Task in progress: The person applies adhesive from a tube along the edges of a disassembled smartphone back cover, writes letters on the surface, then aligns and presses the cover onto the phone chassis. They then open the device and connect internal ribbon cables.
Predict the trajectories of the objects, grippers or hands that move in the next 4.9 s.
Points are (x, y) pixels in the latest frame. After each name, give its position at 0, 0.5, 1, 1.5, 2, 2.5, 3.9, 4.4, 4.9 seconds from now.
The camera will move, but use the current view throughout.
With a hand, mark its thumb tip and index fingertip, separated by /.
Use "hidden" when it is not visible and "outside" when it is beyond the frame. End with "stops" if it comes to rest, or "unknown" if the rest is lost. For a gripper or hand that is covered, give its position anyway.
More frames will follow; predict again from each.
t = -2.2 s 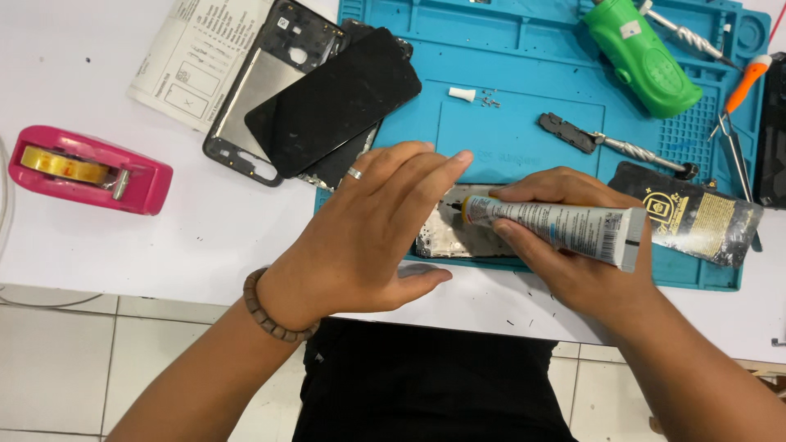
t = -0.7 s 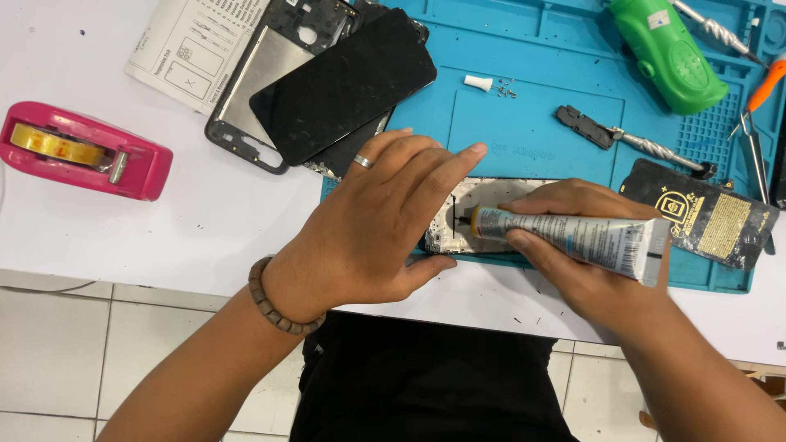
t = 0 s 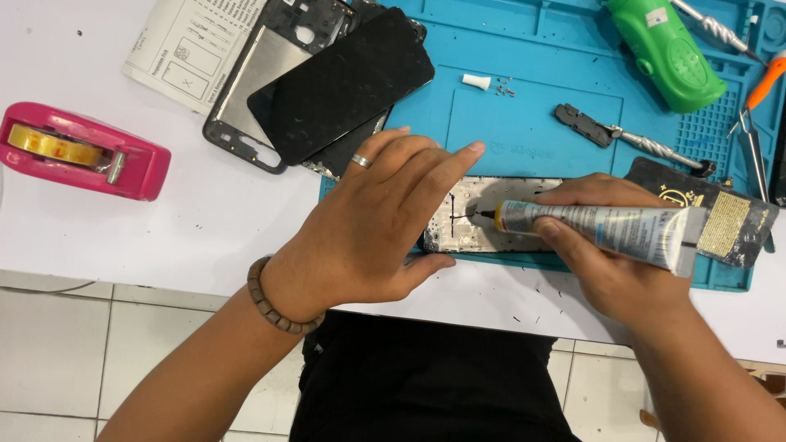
T-7000 adhesive tube: (594, 230) (590, 237) (614, 231) (606, 252) (614, 231) (631, 248) (646, 245) (660, 235) (660, 263)
phone chassis with silver plate: (495, 214) (497, 214) (498, 214) (502, 214) (503, 215) (503, 215) (509, 214) stops
right hand: (543, 226)/(546, 208) (538, 234)/(543, 214) (562, 226)/(564, 205) (551, 243)/(552, 227) (563, 220)/(567, 202) (578, 242)/(576, 225) (598, 238)/(600, 221) (609, 221)/(611, 211) (608, 250)/(610, 234)

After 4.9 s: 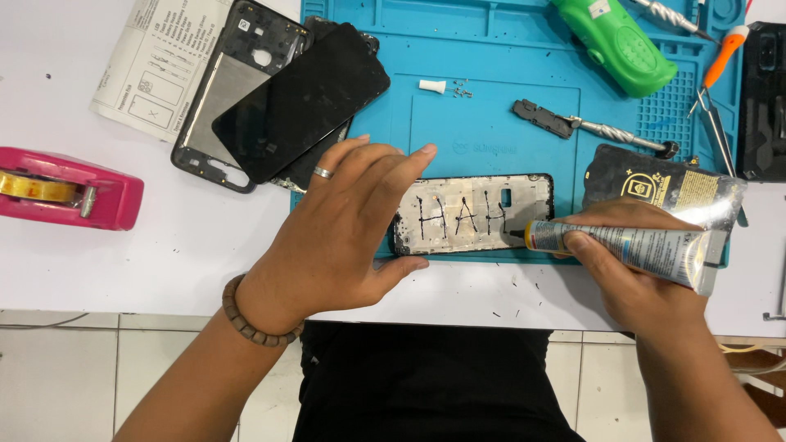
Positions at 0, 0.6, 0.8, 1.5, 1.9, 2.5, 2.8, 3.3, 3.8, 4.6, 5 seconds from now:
T-7000 adhesive tube: (624, 248) (636, 259) (648, 231) (643, 241) (654, 243) (743, 161) (671, 45) (589, 103) (582, 109) (572, 109) (560, 114)
small white tube cap: (432, 86) (432, 86) (432, 86) (432, 86) (432, 86) (439, 89) (502, 30) (536, 65) (538, 72) (519, 84) (534, 96)
left hand: (433, 272)/(433, 162) (434, 271)/(435, 164) (434, 272)/(434, 164) (436, 271)/(436, 162) (439, 272)/(440, 164) (439, 102)/(430, 101) (510, 51)/(526, 35) (534, 76)/(545, 82) (533, 84)/(544, 90) (526, 79)/(476, 136) (537, 118)/(541, 108)
right hand: (574, 240)/(575, 224) (587, 251)/(587, 234) (599, 221)/(610, 207) (592, 232)/(592, 222) (607, 234)/(612, 223) outside/(742, 127) (647, 86)/(700, 21) (554, 135)/(555, 72) (546, 142)/(549, 80) (557, 123)/(564, 73) (528, 141)/(546, 78)

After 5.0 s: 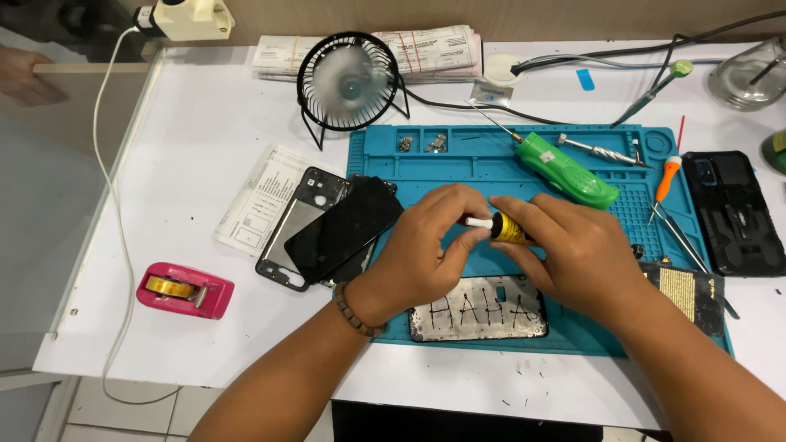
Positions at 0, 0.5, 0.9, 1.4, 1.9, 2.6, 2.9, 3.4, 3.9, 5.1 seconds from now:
T-7000 adhesive tube: (513, 230) (463, 166) (477, 169) (492, 171) stops
small white tube cap: (479, 222) (433, 161) (431, 160) (434, 158) stops
phone chassis with silver plate: (478, 308) (478, 308) (478, 308) (478, 308) (478, 308) (520, 285) (548, 275) (507, 272) (511, 274) (516, 276)
black phone display panel: (344, 230) (357, 220) (342, 201) (428, 202) (631, 172) (664, 261) (678, 265) (573, 274) (566, 291) (532, 272)
left hand: (484, 235)/(486, 229) (361, 263)/(347, 190) (351, 231)/(329, 171) (393, 230)/(423, 172) (434, 358)/(425, 277) (510, 327)/(503, 234) (562, 321)/(549, 208) (502, 274)/(494, 201) (506, 284)/(499, 206) (515, 294)/(502, 213)
right hand: (497, 249)/(499, 208) (476, 189)/(470, 161) (483, 198)/(477, 161) (488, 264)/(448, 236) (651, 214)/(599, 159) (692, 305)/(622, 252) (692, 319)/(646, 261) (600, 356)/(591, 297) (580, 352)/(579, 292) (539, 336)/(547, 264)

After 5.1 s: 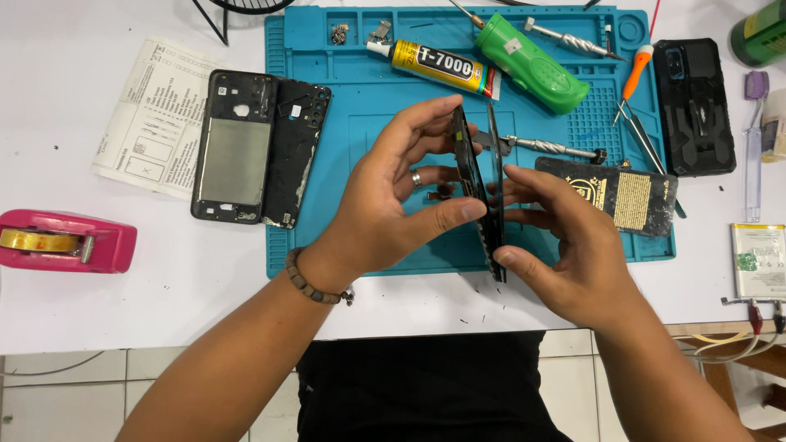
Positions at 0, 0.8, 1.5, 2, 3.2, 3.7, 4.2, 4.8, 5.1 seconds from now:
phone chassis with silver plate: (476, 193) (476, 191) (470, 186) (471, 188) (524, 248) (540, 250) (543, 247) (496, 214) (465, 187)
black phone display panel: (496, 187) (487, 191) (479, 188) (485, 193) (536, 254) (552, 256) (553, 254) (506, 228) (468, 187)
left hand: (479, 213)/(462, 112) (484, 218)/(465, 114) (484, 226)/(472, 114) (468, 185)/(478, 141) (537, 264)/(533, 239) (556, 267)/(553, 246) (543, 268)/(548, 240) (476, 221)/(486, 206) (370, 149)/(399, 164)
right hand: (502, 258)/(512, 177) (494, 272)/(504, 188) (481, 275)/(494, 201) (469, 271)/(499, 202) (556, 256)/(528, 231) (573, 259)/(551, 240) (575, 260)/(550, 233) (520, 262)/(533, 174) (557, 218)/(551, 163)

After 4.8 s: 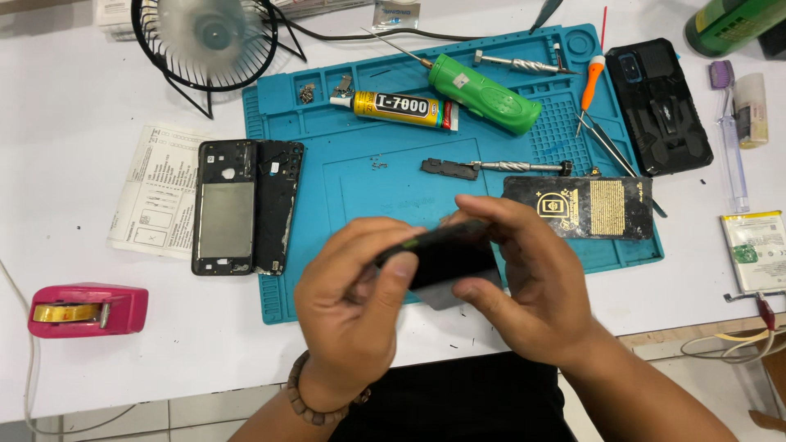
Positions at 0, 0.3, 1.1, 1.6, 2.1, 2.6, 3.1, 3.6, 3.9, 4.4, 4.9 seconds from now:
phone chassis with silver plate: (436, 249) (409, 227) (391, 208) (379, 220) (374, 222) (373, 225) (366, 229) (377, 251) (379, 257) (375, 262) (391, 298)
black phone display panel: (442, 263) (409, 227) (391, 208) (379, 220) (374, 222) (373, 225) (366, 229) (377, 251) (379, 257) (378, 269) (396, 306)
left hand: (405, 262)/(420, 245) (316, 205)/(344, 215) (326, 152)/(328, 204) (320, 161)/(326, 187) (321, 160)/(340, 175) (322, 167)/(341, 179) (298, 166)/(326, 149) (325, 199)/(369, 182) (331, 203)/(369, 189) (315, 263)/(383, 219) (353, 328)/(398, 285)
right hand: (461, 292)/(466, 208) (496, 245)/(486, 194) (445, 253)/(444, 273) (434, 272)/(432, 292) (416, 270)/(422, 284) (418, 282)/(423, 289) (418, 299)/(408, 269) (413, 281)/(439, 300) (414, 291)/(434, 303) (425, 293)/(432, 303) (431, 290)/(428, 296)

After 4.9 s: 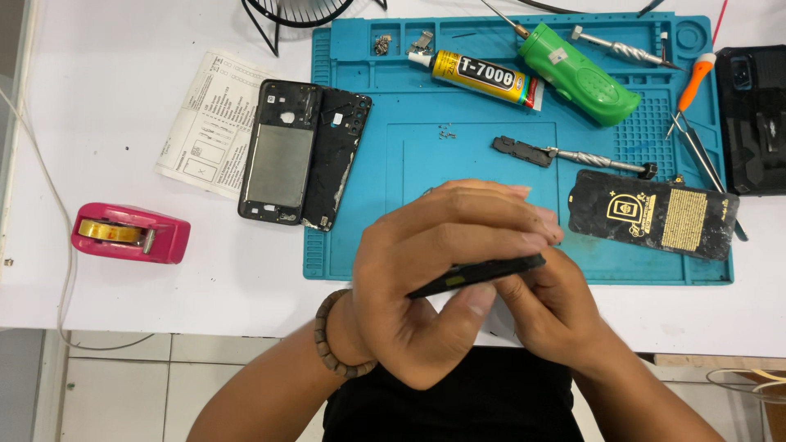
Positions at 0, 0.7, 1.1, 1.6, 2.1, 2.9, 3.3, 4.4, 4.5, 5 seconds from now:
phone chassis with silver plate: (476, 274) (480, 240) (485, 266) (479, 263) (478, 252) (522, 249) (517, 256) (517, 246) (515, 238) (470, 266)
black phone display panel: (481, 282) (477, 254) (488, 277) (481, 271) (476, 263) (522, 255) (517, 260) (517, 251) (510, 252) hidden
left hand: (487, 297)/(536, 259) (450, 277)/(435, 168) (491, 292)/(504, 255) (473, 270)/(487, 262) (392, 223)/(403, 213) (422, 268)/(449, 223) (424, 283)/(442, 228) (418, 267)/(412, 210) (404, 255)/(401, 223) (422, 286)/(385, 185)
right hand: (501, 274)/(491, 279) (508, 268)/(491, 261) (509, 282)/(496, 266) (524, 290)/(503, 261) (550, 281)/(556, 258) (606, 225)/(587, 216) (604, 226)/(582, 213) (572, 244)/(588, 220) (558, 260)/(595, 246) (524, 342)/(513, 336)

